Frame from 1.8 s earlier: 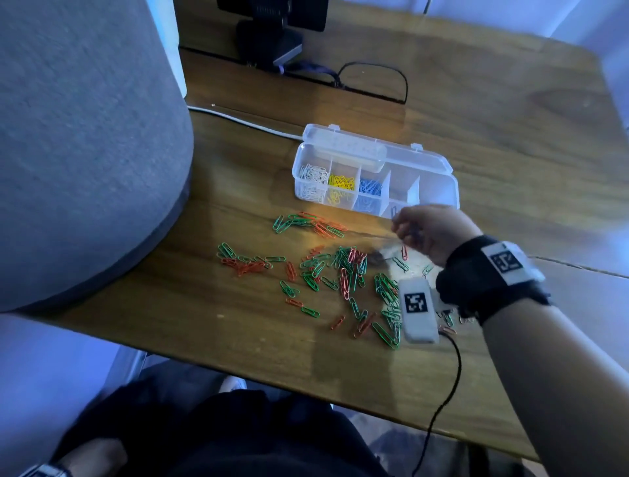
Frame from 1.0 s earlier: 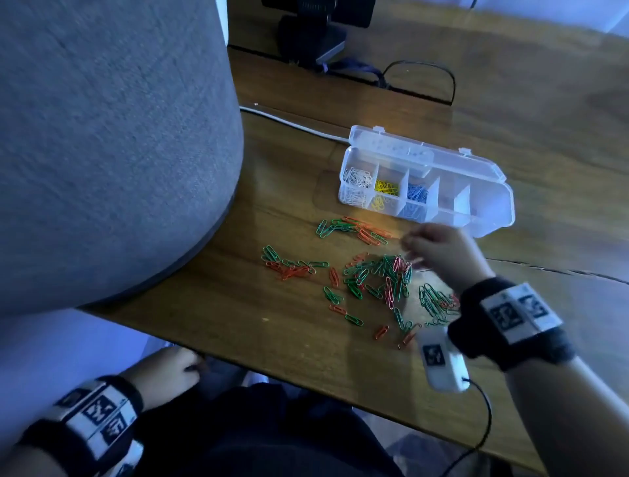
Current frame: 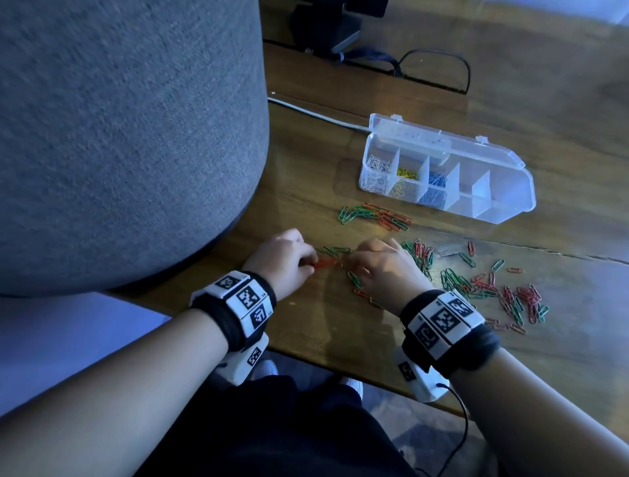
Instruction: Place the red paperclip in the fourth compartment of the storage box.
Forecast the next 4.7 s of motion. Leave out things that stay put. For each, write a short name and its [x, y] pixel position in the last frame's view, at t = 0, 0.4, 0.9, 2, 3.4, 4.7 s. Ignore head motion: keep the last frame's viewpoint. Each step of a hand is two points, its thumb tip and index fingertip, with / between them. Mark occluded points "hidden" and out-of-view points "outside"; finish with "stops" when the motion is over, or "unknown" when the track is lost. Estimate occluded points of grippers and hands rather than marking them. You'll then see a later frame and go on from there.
small bunch of red paperclips: [323, 263] [323, 264] [313, 256] [439, 184] [470, 191] [470, 191]
small bunch of red paperclips: [389, 217] [389, 217] [395, 212] [530, 186] hidden hidden
left hand: [315, 263]/[318, 255] [316, 261]/[317, 258] [310, 243]/[309, 242] [432, 183]/[438, 179] [394, 232]/[395, 230] [415, 228]/[415, 230]
right hand: [359, 266]/[345, 258] [398, 242]/[381, 237] [405, 217]/[397, 205] [530, 185]/[530, 185] [481, 249]/[472, 246] [440, 245]/[439, 250]

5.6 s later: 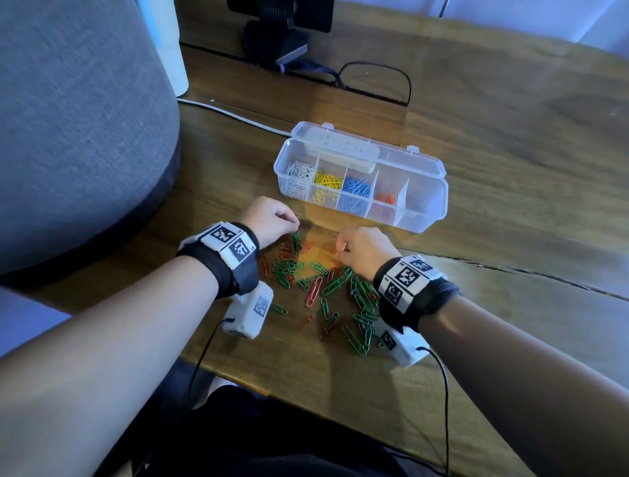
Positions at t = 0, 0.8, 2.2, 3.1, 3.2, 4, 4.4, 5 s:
small bunch of red paperclips: hidden hidden [288, 252] [288, 252] [288, 252] [288, 252] [290, 254] [323, 246]
left hand: [297, 224]/[297, 223] [320, 222]/[324, 217] [261, 288]/[269, 274] [252, 261]/[258, 251] [246, 259]/[259, 254] [225, 245]/[240, 252] [266, 274]/[266, 273] [252, 249]/[263, 252]
right hand: [339, 250]/[338, 250] [376, 245]/[370, 233] [319, 292]/[304, 279] [311, 259]/[302, 258] [299, 271]/[300, 261] [320, 268]/[310, 268] [289, 254]/[278, 247] [319, 246]/[323, 246]

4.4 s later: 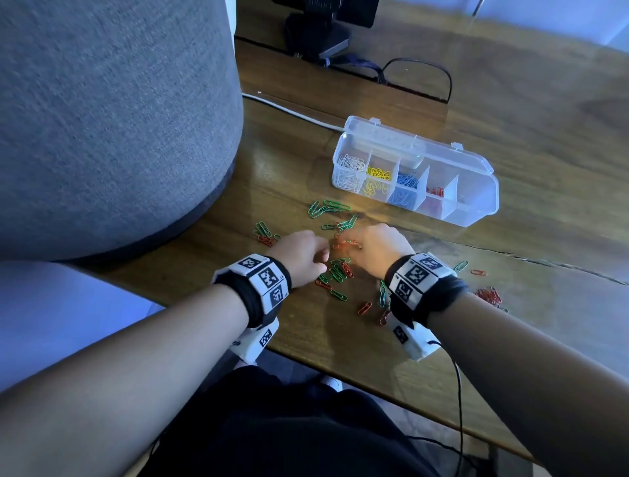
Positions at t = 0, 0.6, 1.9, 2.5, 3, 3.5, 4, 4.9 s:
small bunch of red paperclips: [345, 244] [385, 236] [432, 242] [450, 190] hidden hidden hidden hidden
left hand: [326, 262]/[325, 261] [316, 238]/[330, 241] [343, 248]/[338, 250] [443, 127]/[450, 168] [394, 187]/[405, 198] [309, 229]/[331, 225] [344, 255]/[349, 252] [342, 248]/[354, 244]
right hand: [348, 244]/[335, 237] [384, 236]/[390, 236] [418, 234]/[426, 230] [535, 150]/[474, 183] [449, 215]/[439, 219] [366, 261]/[347, 242] [361, 246]/[363, 241] [406, 264]/[404, 258]

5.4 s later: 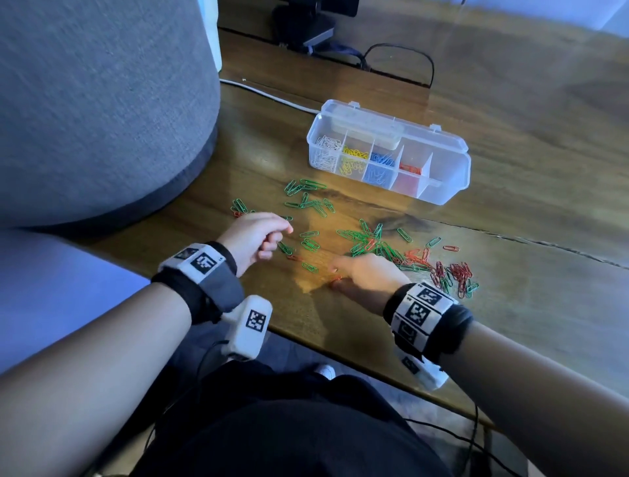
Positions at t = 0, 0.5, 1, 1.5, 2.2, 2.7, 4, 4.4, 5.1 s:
small bunch of red paperclips: [359, 286] [359, 286] [359, 286] [359, 286] [362, 277] [387, 221] hidden hidden hidden
small bunch of red paperclips: [415, 259] [415, 259] [415, 259] [415, 259] [417, 257] [459, 211] hidden hidden hidden
left hand: [287, 223]/[290, 232] [297, 258]/[295, 259] [307, 256]/[307, 257] [346, 261]/[354, 278] [370, 272]/[369, 272] [385, 216]/[393, 212] [375, 195]/[383, 199] [369, 242]/[367, 240] [338, 227]/[346, 224]
right hand: [337, 280]/[332, 272] [348, 275]/[347, 274] [337, 285]/[342, 289] [430, 245]/[433, 247] [420, 258]/[419, 258] [450, 215]/[458, 216] [432, 208]/[423, 213] [415, 248]/[412, 247] [387, 230]/[377, 233]

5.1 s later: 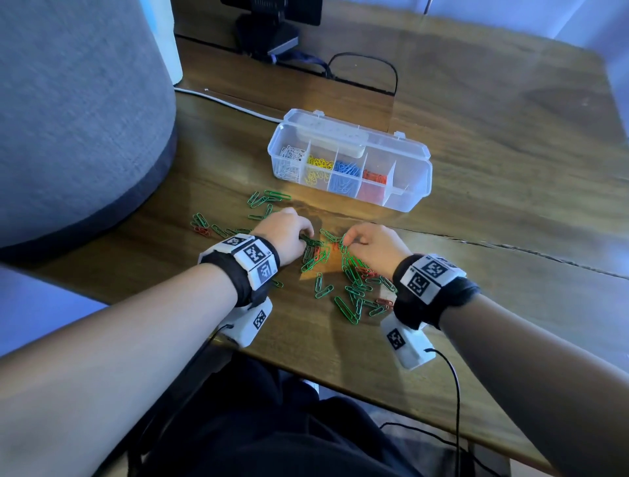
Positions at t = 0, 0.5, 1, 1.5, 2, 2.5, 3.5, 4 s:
left hand: [302, 239]/[312, 235] [307, 242]/[316, 244] [316, 249]/[319, 243] [322, 243]/[321, 239] [342, 242]/[360, 249] [350, 238]/[358, 241] [364, 253]/[362, 254] [366, 235]/[374, 239]
right hand: [352, 240]/[342, 244] [355, 242]/[345, 238] [341, 243]/[340, 233] [357, 240]/[360, 234] [427, 251]/[431, 251] [393, 259]/[385, 250] [398, 260]/[401, 257] [412, 247]/[412, 251]

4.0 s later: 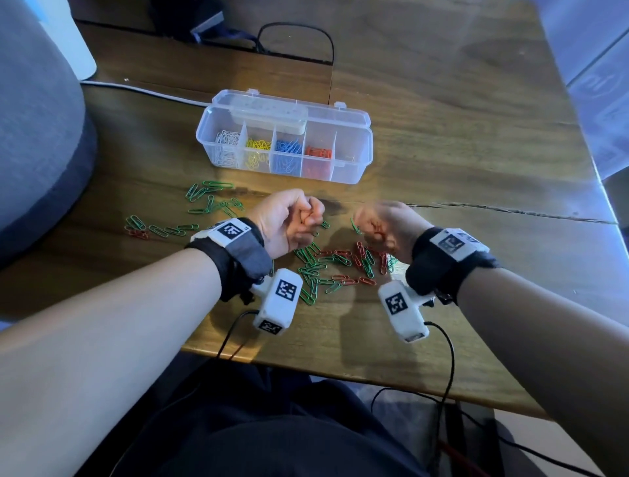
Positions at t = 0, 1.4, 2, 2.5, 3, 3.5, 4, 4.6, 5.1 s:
small bunch of red paperclips: [313, 208] [318, 210] [279, 182] hidden hidden hidden hidden hidden hidden
small bunch of red paperclips: hidden hidden hidden [380, 251] [380, 251] [380, 251] [380, 251] [383, 228] [365, 173]
left hand: [308, 213]/[314, 215] [311, 214]/[316, 211] [280, 174]/[286, 169] [302, 78]/[316, 120] [325, 199]/[333, 201] [342, 240]/[342, 248] [319, 225]/[335, 231] [320, 264]/[326, 269] [322, 183]/[321, 176]
right hand: [359, 218]/[358, 223] [356, 237]/[362, 247] [352, 168]/[350, 162] [351, 85]/[322, 119] [377, 205]/[376, 208] [374, 226]/[373, 228] [401, 234]/[402, 240] [383, 235]/[386, 236] [370, 180]/[362, 173]

